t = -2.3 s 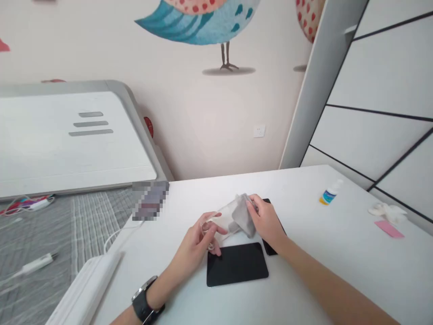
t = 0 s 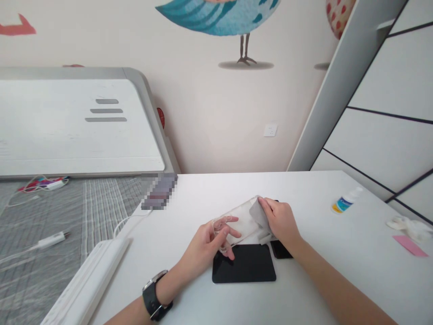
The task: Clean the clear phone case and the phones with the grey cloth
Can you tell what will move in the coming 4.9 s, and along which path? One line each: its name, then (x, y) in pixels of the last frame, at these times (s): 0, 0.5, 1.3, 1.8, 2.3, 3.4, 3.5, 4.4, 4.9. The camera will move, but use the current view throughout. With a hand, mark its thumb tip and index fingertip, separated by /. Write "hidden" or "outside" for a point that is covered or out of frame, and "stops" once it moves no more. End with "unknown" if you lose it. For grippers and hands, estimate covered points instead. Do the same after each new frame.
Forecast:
clear phone case: (239, 226) hidden hidden hidden (240, 230) (240, 229) (240, 229) (239, 230) (232, 231)
grey cleaning cloth: (260, 218) (259, 225) (254, 223) (232, 241) (251, 220) (235, 234) (253, 216) (250, 227) (246, 225)
left hand: (232, 224)/(237, 226) (236, 241)/(239, 253) (237, 245)/(241, 252) (233, 240)/(239, 244) (230, 237)/(242, 239) (228, 242)/(236, 247) (227, 240)/(242, 240) (230, 238)/(246, 232) (231, 235)/(238, 237)
right hand: (259, 200)/(263, 215) (230, 237)/(219, 226) (237, 233)/(223, 216) (237, 228)/(224, 210) (248, 215)/(236, 203) (238, 225)/(227, 216) (249, 213)/(238, 210) (253, 218)/(239, 199) (234, 235)/(223, 218)

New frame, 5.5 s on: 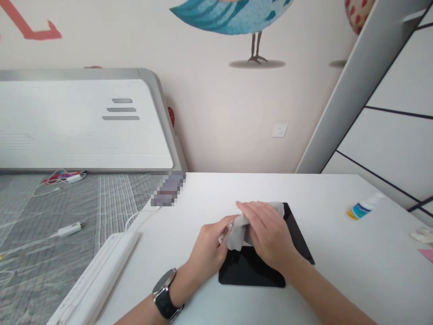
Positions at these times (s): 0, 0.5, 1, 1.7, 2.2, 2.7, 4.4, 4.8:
clear phone case: (230, 231) (231, 217) (233, 249) (236, 229) (237, 228) (240, 220) (239, 212) (250, 235)
grey cleaning cloth: (244, 227) (253, 232) (248, 234) (253, 226) (258, 225) (267, 228) hidden hidden
left hand: (232, 229)/(238, 232) (228, 214)/(231, 206) (235, 228)/(235, 211) (236, 226)/(236, 208) (238, 223)/(233, 212) (228, 220)/(234, 204) (231, 228)/(239, 206) (239, 226)/(256, 226)
right hand: (250, 228)/(234, 212) (253, 220)/(251, 229) (254, 220)/(257, 228) (263, 216)/(257, 214) (261, 216)/(260, 221) (264, 204)/(246, 210) unknown

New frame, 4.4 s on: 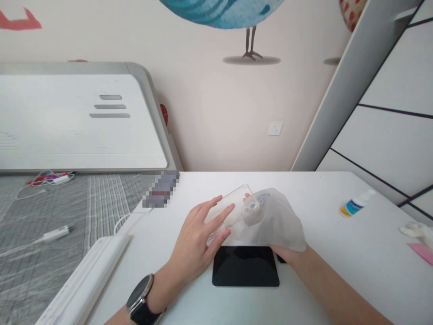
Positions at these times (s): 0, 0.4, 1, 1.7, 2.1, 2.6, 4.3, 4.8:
clear phone case: (233, 212) (245, 236) (239, 243) (231, 252) (234, 242) (241, 221) (227, 224) (227, 224)
grey cleaning cloth: hidden hidden (233, 234) (235, 226) (245, 217) (261, 204) (237, 211) (245, 213)
left hand: (226, 229)/(234, 207) (233, 227)/(251, 226) (221, 215)/(246, 215) (215, 212)/(248, 221) (218, 212)/(254, 232) (236, 234)/(233, 202) (231, 234)/(227, 196) (231, 235)/(228, 201)

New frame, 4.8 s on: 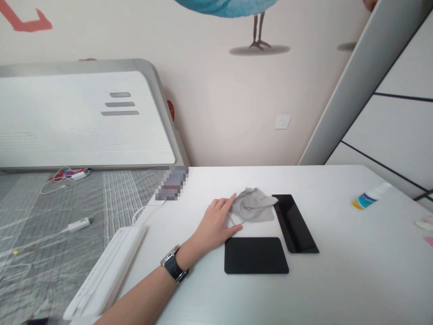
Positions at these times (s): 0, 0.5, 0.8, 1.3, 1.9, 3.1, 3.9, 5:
grey cleaning cloth: (253, 205) (253, 205) (236, 212) (233, 218) (248, 201) (232, 214) (240, 205) (242, 199)

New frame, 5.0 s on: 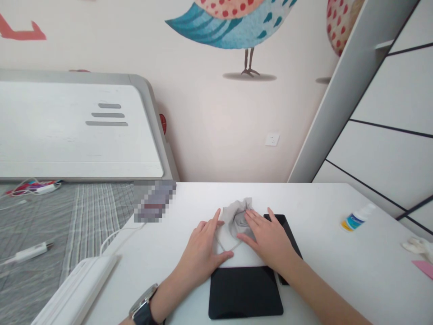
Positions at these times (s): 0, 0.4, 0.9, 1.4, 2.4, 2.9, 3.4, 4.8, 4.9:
grey cleaning cloth: (237, 221) (238, 223) (222, 238) (236, 228) (224, 234) (234, 223) (226, 232) (239, 217) (234, 230)
right hand: (230, 246)/(235, 222) (232, 244)/(237, 224) (223, 263)/(226, 235) (231, 241)/(234, 228) (222, 264)/(223, 231) (229, 245)/(234, 220) (225, 269)/(224, 233) (232, 244)/(237, 218) (227, 258)/(232, 225)

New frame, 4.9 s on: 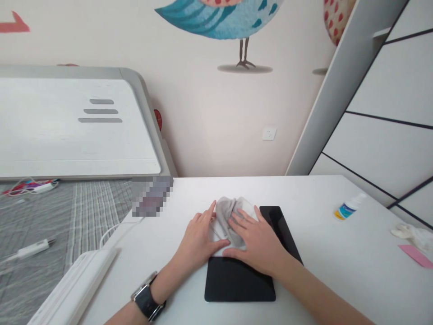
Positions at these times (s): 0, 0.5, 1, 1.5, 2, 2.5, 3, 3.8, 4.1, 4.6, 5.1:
grey cleaning cloth: (230, 221) (237, 212) (223, 229) (236, 211) (236, 218) (223, 225) (238, 206) (238, 211) (249, 209) (272, 195) (278, 201)
left hand: (224, 239)/(217, 201) (226, 241)/(219, 201) (225, 241)/(220, 203) (226, 241)/(219, 203) (225, 240)/(219, 204) (223, 239)/(218, 203) (228, 239)/(220, 202) (227, 238)/(217, 200) (220, 236)/(215, 202) stops
right hand: (224, 247)/(228, 217) (224, 245)/(231, 214) (220, 253)/(220, 224) (225, 237)/(232, 215) (224, 244)/(232, 223) (220, 247)/(223, 224) (230, 228)/(233, 215) (236, 229)/(233, 216) (257, 205)/(254, 209) (279, 193)/(283, 191) (240, 320)/(226, 253)

